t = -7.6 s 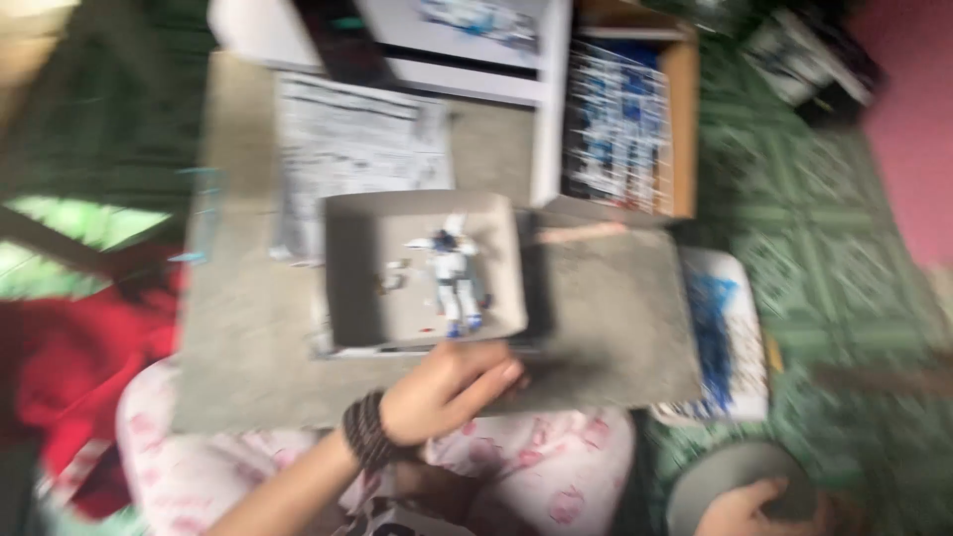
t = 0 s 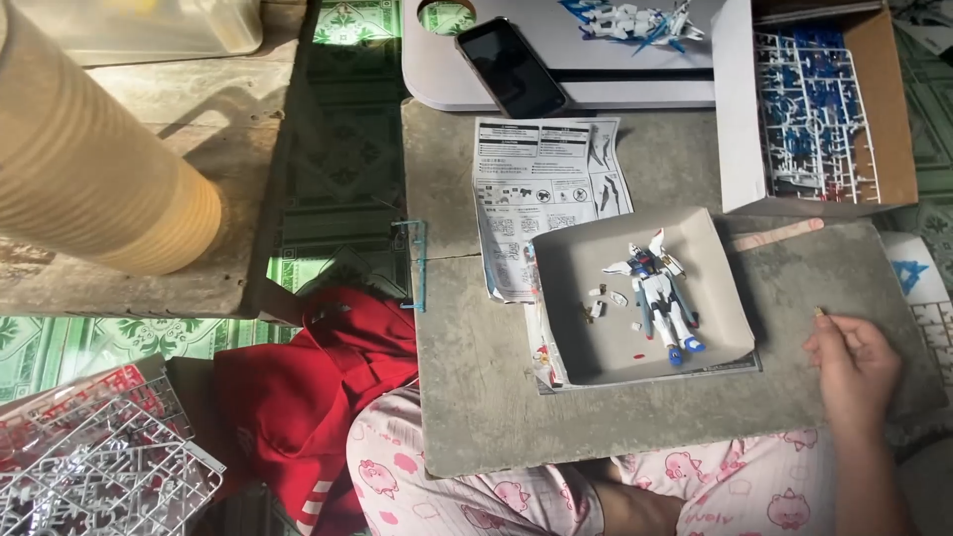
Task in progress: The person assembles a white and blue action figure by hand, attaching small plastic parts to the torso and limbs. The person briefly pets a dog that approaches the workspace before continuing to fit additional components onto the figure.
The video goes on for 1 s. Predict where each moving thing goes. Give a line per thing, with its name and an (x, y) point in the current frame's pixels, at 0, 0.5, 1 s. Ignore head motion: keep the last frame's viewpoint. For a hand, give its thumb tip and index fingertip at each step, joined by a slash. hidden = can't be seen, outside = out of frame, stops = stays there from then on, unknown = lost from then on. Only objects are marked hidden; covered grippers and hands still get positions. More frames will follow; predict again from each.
small gold plastic part: (819, 311) (811, 317) (747, 255)
right hand: (825, 328)/(822, 325) (812, 333)/(812, 328) (754, 271)/(752, 268)

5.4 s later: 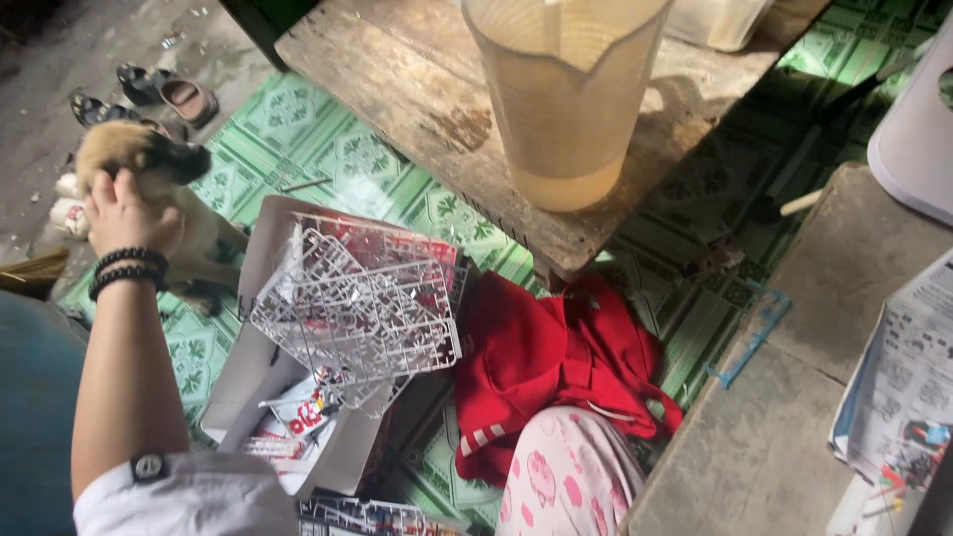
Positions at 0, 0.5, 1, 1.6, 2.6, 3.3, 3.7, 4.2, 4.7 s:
left hand: (169, 209)/(126, 173) (233, 183)/(185, 138) (878, 496)/(868, 457) outside outside outside outside outside outside

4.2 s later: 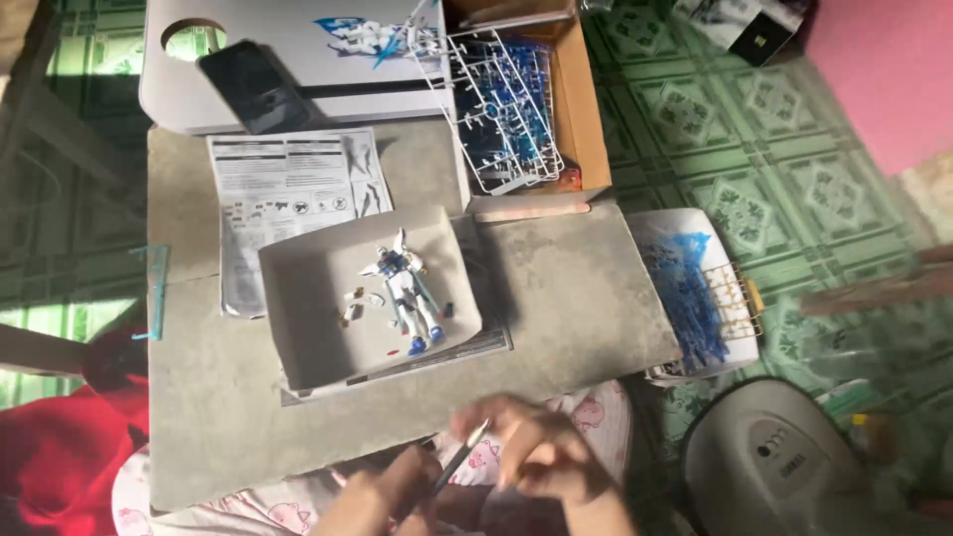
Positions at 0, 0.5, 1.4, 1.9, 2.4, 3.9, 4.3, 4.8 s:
hobby knife with dark handle: (451, 466) (377, 494) (389, 529) (362, 527) outside (356, 521) (393, 515) (401, 516)
small gold plastic part: hidden hidden outside outside outside (584, 535) (611, 521) hidden
left hand: (421, 507)/(431, 477) outside/(380, 520) outside outside outside (399, 531)/(405, 531) outside/(459, 517) outside
right hand: (525, 473)/(515, 472) (557, 490)/(550, 491) outside outside outside outside outside/(584, 530) unknown

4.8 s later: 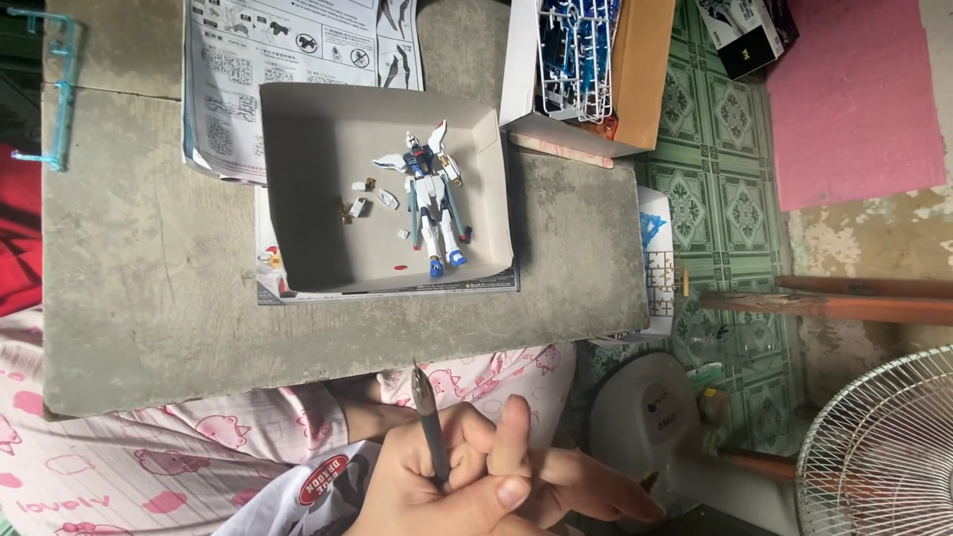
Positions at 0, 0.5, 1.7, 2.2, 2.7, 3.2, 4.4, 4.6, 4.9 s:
hobby knife with dark handle: (432, 427) (376, 407) (152, 271) (200, 276) (182, 265) (178, 259) (317, 372) (383, 384) (455, 428)
small gold plastic part: hidden hidden hidden hidden hidden hidden (418, 314) (456, 342) (485, 366)
left hand: (514, 487)/(474, 486) (427, 443)/(434, 466) (176, 299)/(209, 273) (213, 297)/(250, 268) (197, 293)/(232, 270) (193, 290)/(229, 270) (328, 398)/(353, 365) (391, 411)/(399, 369) (442, 435)/(458, 391)

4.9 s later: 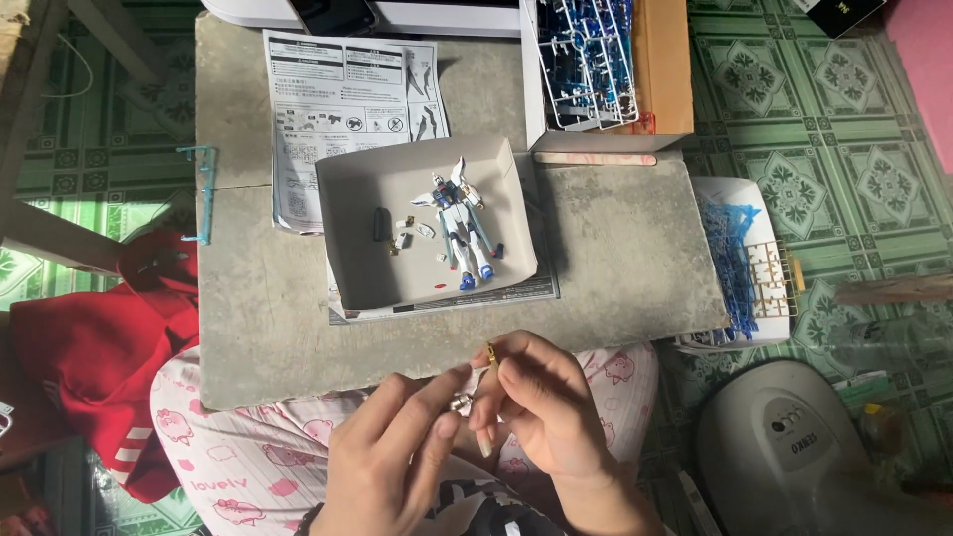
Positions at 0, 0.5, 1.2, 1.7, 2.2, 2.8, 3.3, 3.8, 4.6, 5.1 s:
hobby knife with dark handle: (459, 406) (420, 373) (456, 413) (474, 412) (471, 407) (470, 377) (462, 340) (383, 132) (425, 157) (431, 173)
small gold plastic part: (491, 354) (490, 365) (488, 381) (485, 377) (483, 373) (483, 344) (477, 298) (434, 148) (450, 149) (450, 159)
left hand: (449, 413)/(458, 373) (463, 387)/(462, 389) (462, 434)/(469, 372) (465, 439)/(483, 369) (465, 433)/(481, 374) (465, 400)/(479, 351) (458, 361)/(459, 290) (429, 139)/(426, 159) (425, 173)/(437, 121) (438, 180)/(449, 150)
right hand: (509, 368)/(481, 360) (491, 387)/(466, 400) (510, 392)/(495, 415) (508, 384)/(494, 413) (505, 384)/(490, 407) (498, 360)/(489, 381) (500, 308)/(494, 331) (440, 147)/(443, 183) (463, 152)/(455, 139) (460, 161)/(452, 150)

